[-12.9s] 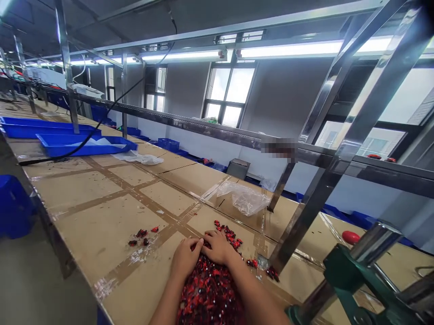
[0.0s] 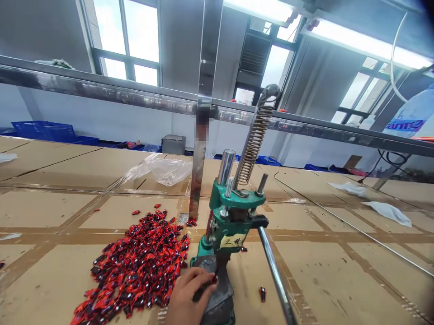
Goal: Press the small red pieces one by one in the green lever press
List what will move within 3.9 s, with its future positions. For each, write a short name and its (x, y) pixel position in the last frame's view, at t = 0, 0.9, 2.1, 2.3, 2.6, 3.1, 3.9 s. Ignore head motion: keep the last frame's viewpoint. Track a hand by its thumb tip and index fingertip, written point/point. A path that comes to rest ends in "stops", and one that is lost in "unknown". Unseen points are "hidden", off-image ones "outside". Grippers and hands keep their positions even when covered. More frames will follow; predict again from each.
metal press lever with red knob: hidden (304, 194) (305, 190) (320, 209) hidden hidden (290, 189)
small red and black piece: (214, 280) (257, 279) stops
small red and black piece: hidden (174, 291) (214, 273) (216, 273) (214, 279) (207, 286) (236, 280)
left hand: (213, 280)/(212, 275) (191, 283)/(189, 276) (211, 278)/(210, 268) (214, 280)/(213, 268) (213, 282)/(213, 274) (220, 282)/(217, 292) (197, 280)/(198, 277)

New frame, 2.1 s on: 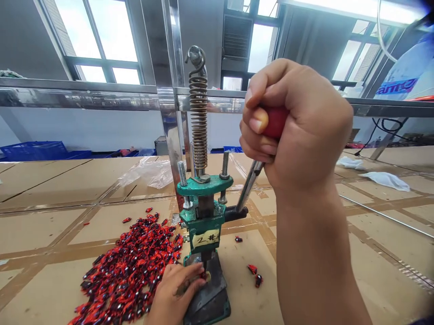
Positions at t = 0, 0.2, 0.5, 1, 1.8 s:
metal press lever with red knob: (251, 181) (252, 205) hidden hidden (242, 180)
small red and black piece: (203, 274) (204, 274) (203, 280) (196, 288) (226, 277)
left hand: (202, 279)/(201, 268) (204, 280)/(204, 268) (204, 282)/(204, 274) (211, 281)/(209, 292) (184, 284)/(187, 280)
right hand: (251, 89)/(261, 104) (282, 161)/(278, 187) unknown

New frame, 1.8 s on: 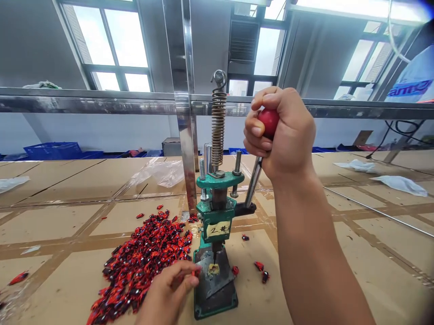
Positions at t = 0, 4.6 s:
metal press lever with red knob: (255, 176) (268, 199)
left hand: (196, 274)/(199, 271) (212, 273)/(219, 265)
right hand: (261, 99)/(261, 110) (265, 167)/(269, 184)

